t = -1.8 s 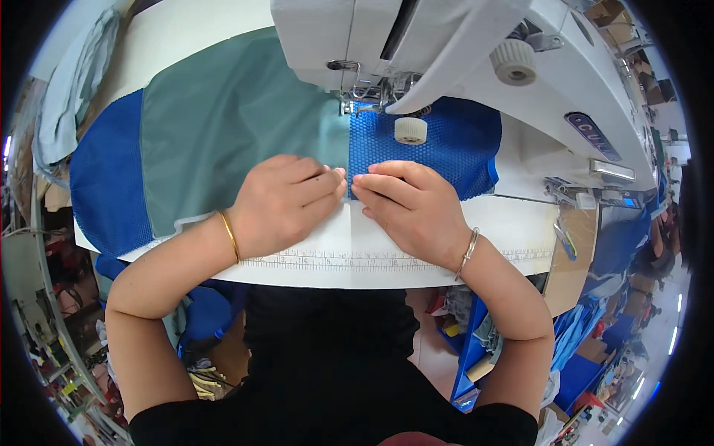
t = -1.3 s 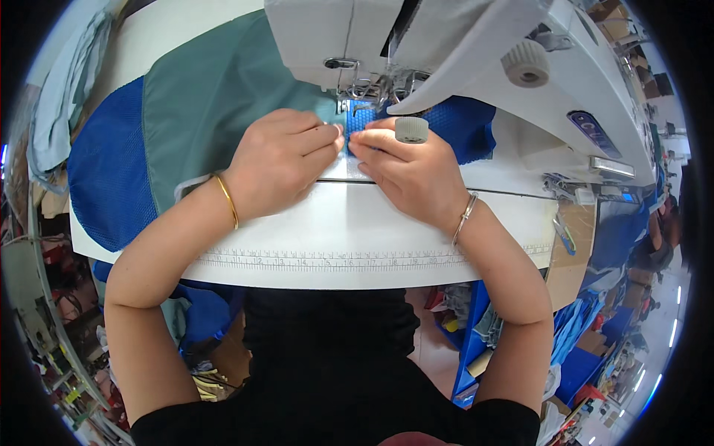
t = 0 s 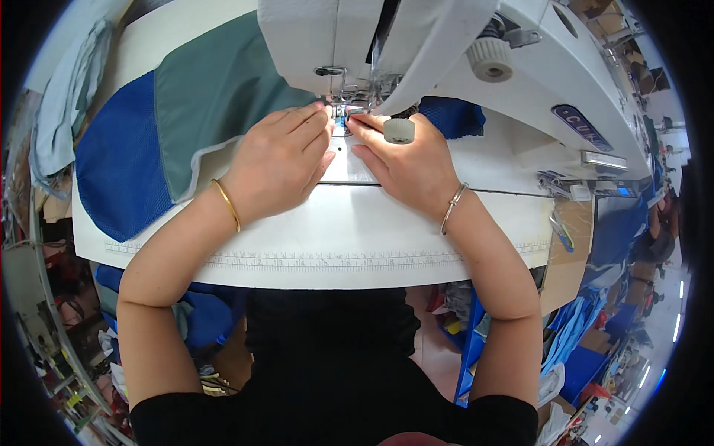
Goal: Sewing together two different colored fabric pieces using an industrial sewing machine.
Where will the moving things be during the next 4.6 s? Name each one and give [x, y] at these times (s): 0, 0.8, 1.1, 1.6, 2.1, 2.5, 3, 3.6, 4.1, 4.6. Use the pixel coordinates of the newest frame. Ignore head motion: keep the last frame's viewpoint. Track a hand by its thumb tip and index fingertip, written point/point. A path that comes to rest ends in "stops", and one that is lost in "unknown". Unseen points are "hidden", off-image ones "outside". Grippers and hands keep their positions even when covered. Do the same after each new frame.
long green and blue fabric panel: [240, 84] [249, 63] [251, 62] [224, 34] hidden hidden hidden hidden hidden hidden
green square fabric piece: hidden hidden hidden hidden hidden [535, 329] [503, 292] [404, 195] [397, 202] hidden
left hand: [329, 153]/[334, 128] [346, 147]/[338, 121] [305, 95]/[286, 57] [206, 33]/[199, 35] [263, 20]/[270, 13] [224, 99]/[232, 72] [269, 124]/[268, 96] [284, 132]/[273, 97] [195, 173]/[205, 178] unknown
right hand: [359, 150]/[351, 128] [376, 141]/[370, 112] [383, 147]/[373, 117] [403, 241]/[400, 209] [390, 258]/[394, 241] [520, 316]/[528, 318] [576, 312]/[582, 309] [429, 221]/[412, 193] [412, 232]/[401, 198] [425, 221]/[418, 191]

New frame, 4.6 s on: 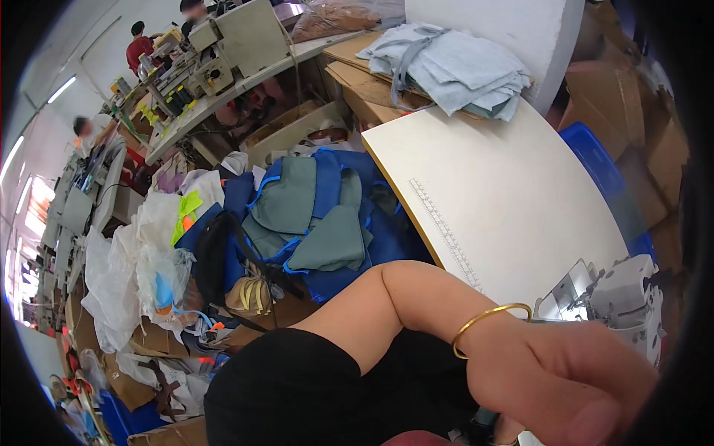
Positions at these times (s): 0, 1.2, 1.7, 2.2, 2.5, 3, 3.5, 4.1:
green square fabric piece: hidden [547, 356] [553, 350] [530, 368] [533, 376] [520, 384] [524, 382] [523, 379]
right hand: [522, 392]/[536, 375] [521, 385]/[536, 368] [519, 385]/[533, 368] [514, 385]/[533, 366] [509, 385]/[531, 370] [531, 397]/[542, 371] [557, 381]/[560, 354] [546, 381]/[562, 358]

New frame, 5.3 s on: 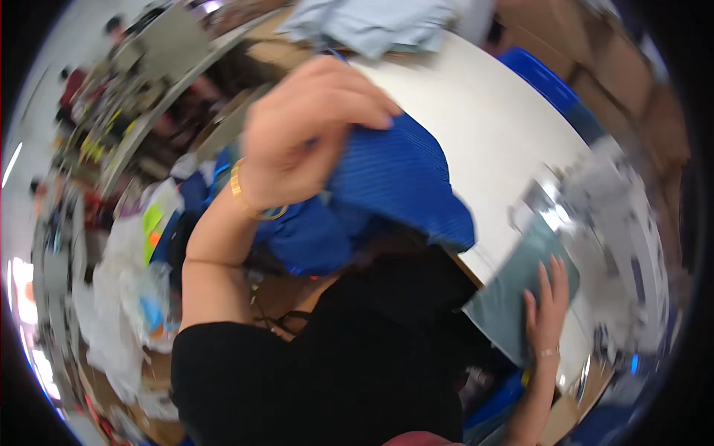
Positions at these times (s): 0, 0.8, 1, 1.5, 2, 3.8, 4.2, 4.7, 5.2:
green square fabric piece: [522, 290] [547, 258] [552, 250] [511, 275] [465, 297] [485, 287] [471, 298] stops
blue mesh fabric piece: [396, 178] [538, 303] [525, 322] [528, 295] [519, 304] stops
left hand: [344, 118]/[377, 121] [478, 320]/[487, 300] [474, 319]/[481, 312] [477, 302]/[484, 301] [459, 292]/[472, 289] [535, 229]/[541, 213] [525, 240]/[523, 234] [471, 320]/[467, 310] [468, 323]/[457, 328]
right hand: [530, 296]/[541, 266] [586, 322]/[574, 292] [575, 315]/[579, 296] [575, 280]/[580, 261] [537, 236]/[546, 233] stops

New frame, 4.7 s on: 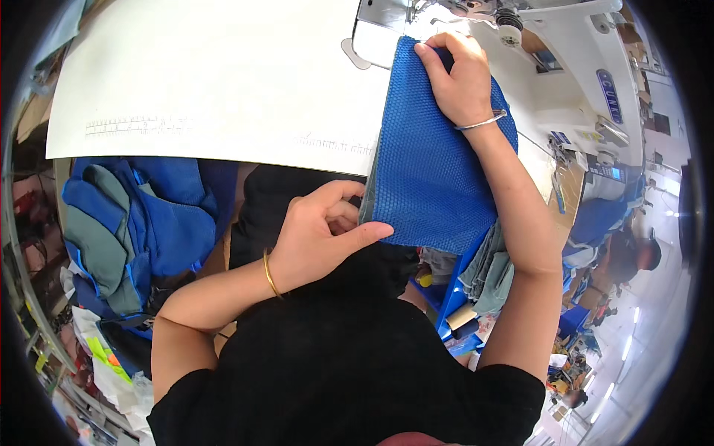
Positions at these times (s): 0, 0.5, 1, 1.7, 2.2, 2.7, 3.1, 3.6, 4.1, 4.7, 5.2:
blue mesh fabric piece: [437, 156] [438, 155] [440, 148] [446, 137] [447, 135] [436, 135] [447, 134] [449, 135] [447, 142] [454, 132] [473, 120]
left hand: [380, 225]/[369, 208] [381, 225]/[372, 236] [374, 220]/[367, 234] [375, 204]/[369, 215] [374, 203]/[355, 214] [390, 168]/[368, 161] [375, 204]/[360, 217] [380, 205]/[370, 226] [380, 216]/[373, 232] [392, 206]/[378, 225] unknown
right hand: [415, 49]/[426, 49] [417, 48]/[428, 48] [417, 47]/[427, 48] [408, 31]/[433, 45] [408, 31]/[432, 41] [413, 39]/[447, 43] [407, 38]/[437, 43] [409, 35]/[430, 45] [401, 36]/[422, 47] [415, 37]/[444, 44] [465, 140]/[471, 107]

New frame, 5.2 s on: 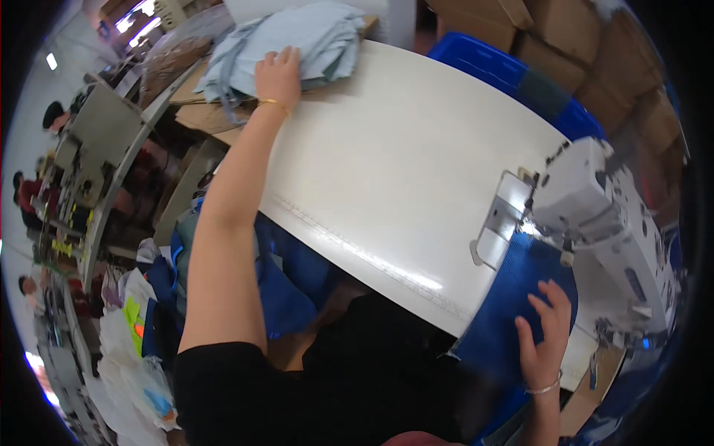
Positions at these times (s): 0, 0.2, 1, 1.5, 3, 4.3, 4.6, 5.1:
green fabric piece with pale lining: [292, 45] [286, 45] [496, 430] outside [550, 407] [464, 261] [459, 273] [466, 271]
left hand: [295, 66]/[299, 55] [293, 56]/[294, 51] [444, 310]/[451, 292] [474, 344]/[496, 333] [231, 122]/[255, 116] [488, 156]/[491, 157] [502, 223]/[505, 220] [504, 226]/[507, 226]
right hand: [523, 324]/[534, 301] [521, 330]/[531, 308] [470, 336]/[500, 309] [479, 356]/[535, 324] [521, 351]/[560, 316] [425, 319]/[414, 322] [443, 347]/[430, 352] [446, 350]/[433, 356]

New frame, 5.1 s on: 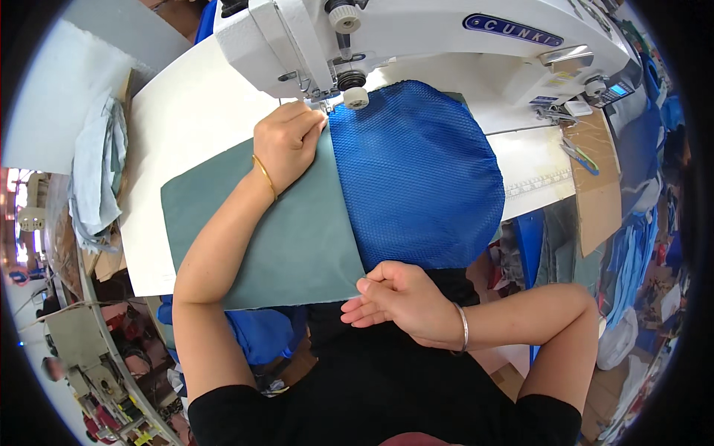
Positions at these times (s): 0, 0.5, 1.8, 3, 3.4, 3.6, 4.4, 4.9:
blue mesh fabric piece: [415, 176] [415, 176] [432, 204] [426, 212] [428, 208] [428, 203] [429, 193] [428, 186]
green fabric piece with pale lining: [268, 221] [263, 220] [275, 234] [281, 225] [281, 225] [277, 222] [273, 219] [276, 216]
left hand: [320, 121]/[322, 118] [333, 151]/[333, 133] [347, 173]/[342, 149] [346, 167]/[342, 146] [346, 166]/[342, 146] [345, 161]/[340, 138] [343, 155]/[334, 131] [345, 160]/[333, 127]
right hand: [361, 280]/[357, 293] [355, 290]/[356, 312] [357, 126]/[369, 114] [354, 126]/[365, 117] [354, 127]/[365, 117] [355, 120]/[362, 112] [354, 111]/[373, 109] [355, 111]/[365, 95]

